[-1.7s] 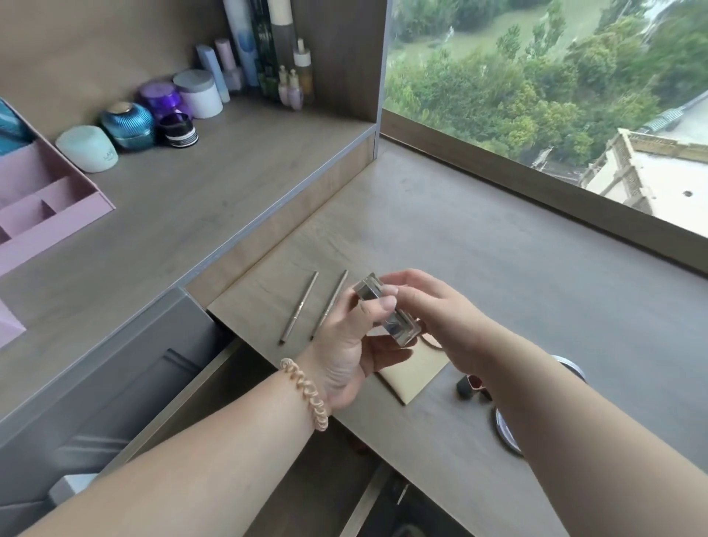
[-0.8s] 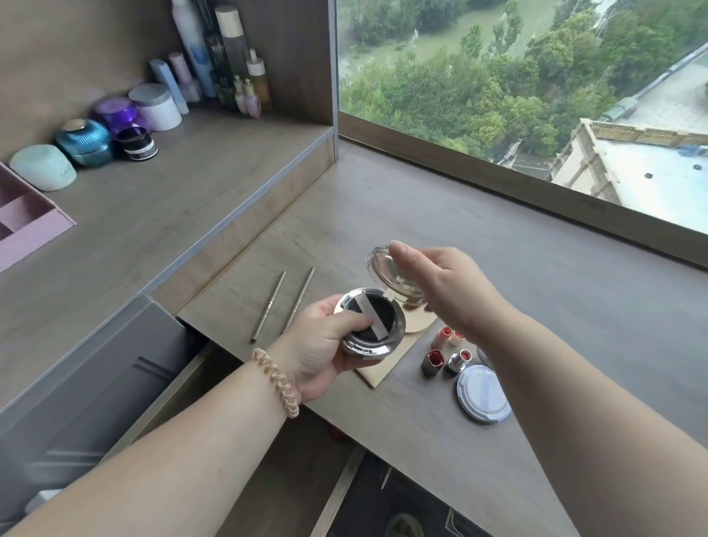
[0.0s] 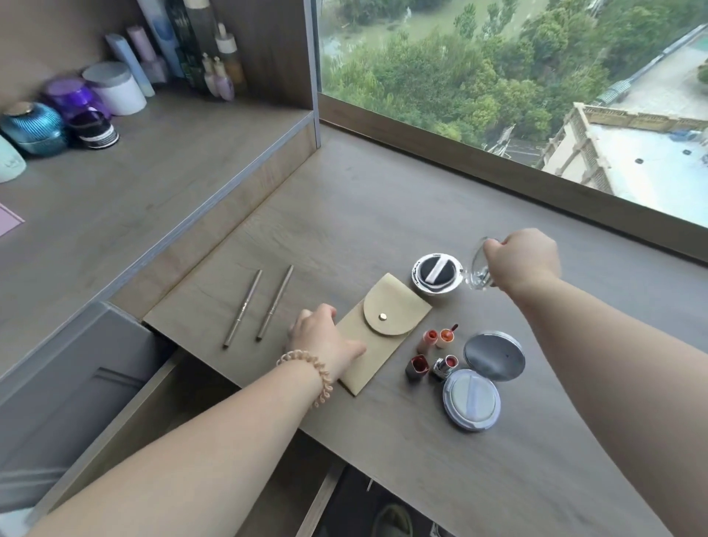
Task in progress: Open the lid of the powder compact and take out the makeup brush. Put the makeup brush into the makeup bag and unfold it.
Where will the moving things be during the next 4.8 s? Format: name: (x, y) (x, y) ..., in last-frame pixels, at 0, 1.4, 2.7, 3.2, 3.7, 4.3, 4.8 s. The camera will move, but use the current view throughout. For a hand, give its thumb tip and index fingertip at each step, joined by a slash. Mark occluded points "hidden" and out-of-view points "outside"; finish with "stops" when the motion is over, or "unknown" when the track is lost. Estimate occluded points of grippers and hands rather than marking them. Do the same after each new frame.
beige brush pouch: (375, 332) (330, 339) (352, 371) (361, 376) stops
pair of brown eyebrow pencils: (259, 304) (259, 304) (259, 304) (281, 291) (361, 284) (391, 281) (406, 279)
left hand: (360, 343)/(332, 311) (332, 348)/(356, 316) (266, 333)/(217, 324) (278, 316)/(261, 317) (342, 312)/(335, 321) (358, 314)/(364, 334) (380, 295)/(379, 332)
right hand: (497, 244)/(498, 268) (326, 324)/(332, 285) (368, 342)/(364, 344) (321, 325)/(338, 329) (356, 246)/(345, 283) (380, 232)/(370, 272) (406, 214)/(375, 253)

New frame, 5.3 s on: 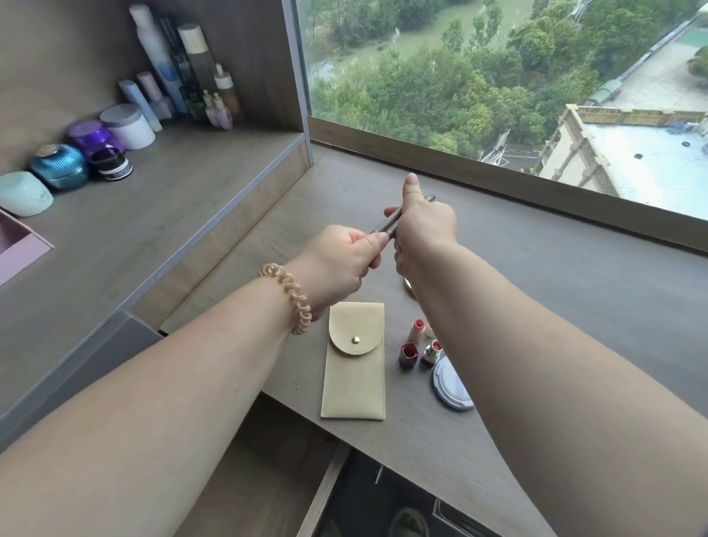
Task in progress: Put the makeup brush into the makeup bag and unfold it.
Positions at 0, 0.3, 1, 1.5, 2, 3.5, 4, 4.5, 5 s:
beige brush pouch: (355, 361) (355, 361) (355, 361) (355, 361) (355, 361) (355, 361) (359, 370) (351, 333) (372, 348)
pair of brown eyebrow pencils: (393, 220) (404, 215) (461, 269) (570, 267) (608, 297) (501, 384) stops
pair of brown pencil caps: hidden hidden hidden hidden (455, 372) hidden hidden (467, 425) (467, 425)
left hand: (385, 230)/(376, 263) (401, 221)/(393, 254) (437, 282)/(428, 313) (458, 355)/(428, 393) (461, 379)/(469, 395) (359, 364)/(333, 360) (350, 365)/(331, 374) (358, 328)/(367, 315) (385, 360)/(395, 340)
right hand: (408, 175)/(382, 213) (411, 166)/(394, 206) (450, 233)/(430, 259) (565, 235)/(565, 246) (593, 277)/(585, 282) (386, 341)/(379, 342) (376, 331)/(370, 346) (353, 269)/(354, 278) (419, 231)/(414, 232)

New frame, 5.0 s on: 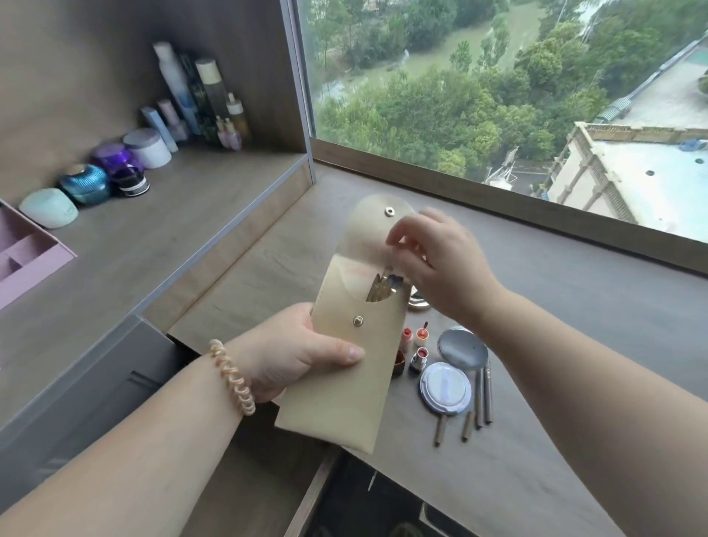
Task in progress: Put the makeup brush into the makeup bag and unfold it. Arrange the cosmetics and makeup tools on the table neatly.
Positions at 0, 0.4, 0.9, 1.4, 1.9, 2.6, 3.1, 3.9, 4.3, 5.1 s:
beige brush pouch: (350, 349) (376, 373) (382, 404) (383, 379) (389, 412) outside outside outside outside outside
bunch of makeup brushes: (383, 287) (395, 296) (410, 308) (395, 291) (387, 318) (486, 436) (686, 512) outside outside outside
left hand: (361, 359)/(372, 342) (388, 373)/(401, 318) (397, 393)/(412, 315) (380, 353)/(395, 324) (382, 391)/(394, 375) (453, 522)/(474, 502) outside outside outside (601, 479)/(601, 480)
right hand: (396, 246)/(392, 246) (354, 290)/(405, 306) (378, 248)/(437, 257) (452, 247)/(438, 274) (394, 363)/(409, 316) (484, 511)/(518, 456) outside outside outside (646, 479)/(634, 452)

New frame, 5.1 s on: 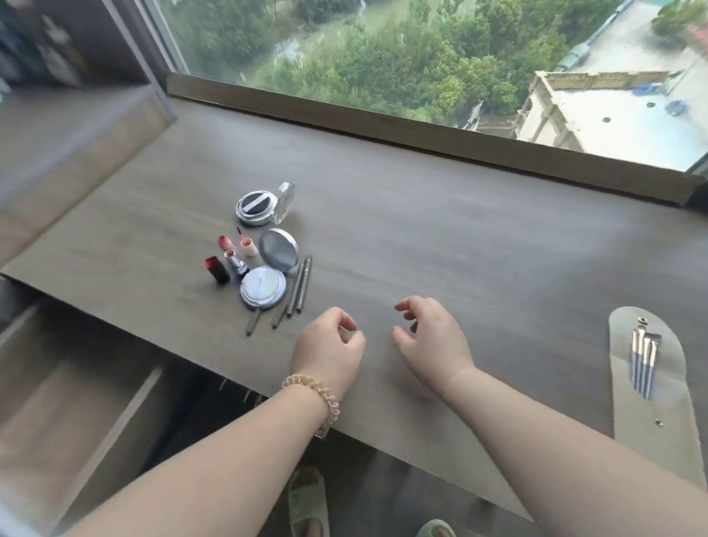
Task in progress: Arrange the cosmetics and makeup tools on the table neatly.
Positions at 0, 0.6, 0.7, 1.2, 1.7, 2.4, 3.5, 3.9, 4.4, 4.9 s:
silver powder compact with black puff: (257, 207) (257, 207) (257, 207) (260, 208) (281, 170) (475, 311) (510, 353) stops
pale blue cushion compact: (263, 286) (263, 286) (261, 286) (263, 289) (294, 260) (536, 353) (573, 379) stops
pair of brown eyebrow pencils: (300, 285) (300, 285) (300, 285) (300, 285) (300, 285) (300, 285) (300, 285) (300, 285) (292, 268) (300, 281)
left hand: (357, 331)/(354, 331) (228, 251)/(201, 257) (208, 203)/(190, 203) (248, 229)/(268, 192) (276, 191)/(276, 154) (503, 332)/(465, 299) (499, 316)/(465, 294) (294, 295)/(270, 283) (275, 306)/(266, 297) (280, 304)/(275, 302)
right hand: (397, 327)/(396, 309) (271, 242)/(281, 231) (277, 240)/(281, 234) (278, 243)/(283, 233) (324, 211)/(320, 217) (586, 304)/(572, 303) (614, 289)/(625, 270) (353, 267)/(364, 284) (284, 278)/(302, 271) (301, 297)/(308, 295)

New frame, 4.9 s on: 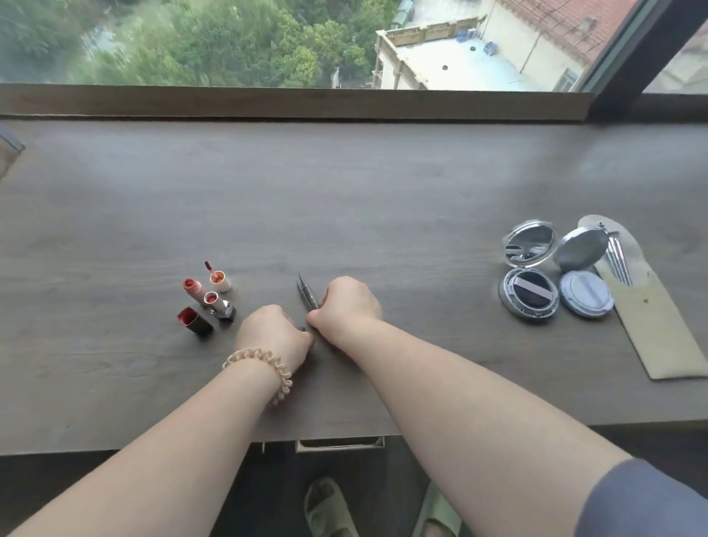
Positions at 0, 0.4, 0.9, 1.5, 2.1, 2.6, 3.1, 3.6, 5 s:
pair of brown eyebrow pencils: (309, 297) (456, 277) (492, 290) (494, 294) (495, 299) (495, 299) (495, 299) (495, 299) hidden
pair of brown pencil caps: hidden (392, 306) (475, 288) (474, 295) (473, 303) (473, 303) (473, 303) (473, 303) hidden
black and red lipstick cap: (195, 322) (195, 322) (195, 322) (195, 322) (195, 322) (207, 309) (211, 312) (208, 311) (442, 311)
silver lipstick: (219, 307) (219, 307) (219, 307) (219, 307) (219, 307) (227, 294) (225, 294) (228, 295) (458, 297)
pink lip gloss tube: (196, 291) (196, 291) (196, 291) (196, 291) (196, 291) (196, 291) (197, 288) (199, 288) (432, 289)
lip gloss applicator cap: (219, 280) (219, 280) (219, 280) (219, 280) (219, 280) (219, 280) (222, 277) (225, 277) (460, 280)
left hand: (300, 331)/(292, 331) (390, 303)/(392, 300) (470, 289)/(467, 282) (438, 290)/(407, 275) (203, 339)/(159, 321) (219, 322)/(204, 310) (218, 319)/(223, 307) (217, 317)/(225, 301) (456, 318)/(441, 311)
right hand: (319, 313)/(322, 308) (461, 293)/(463, 292) (491, 298)/(506, 286) (483, 290)/(481, 287) (230, 330)/(237, 295) (221, 308)/(222, 295) (223, 311)/(210, 294) (227, 310)/(213, 296) (458, 310)/(450, 291)

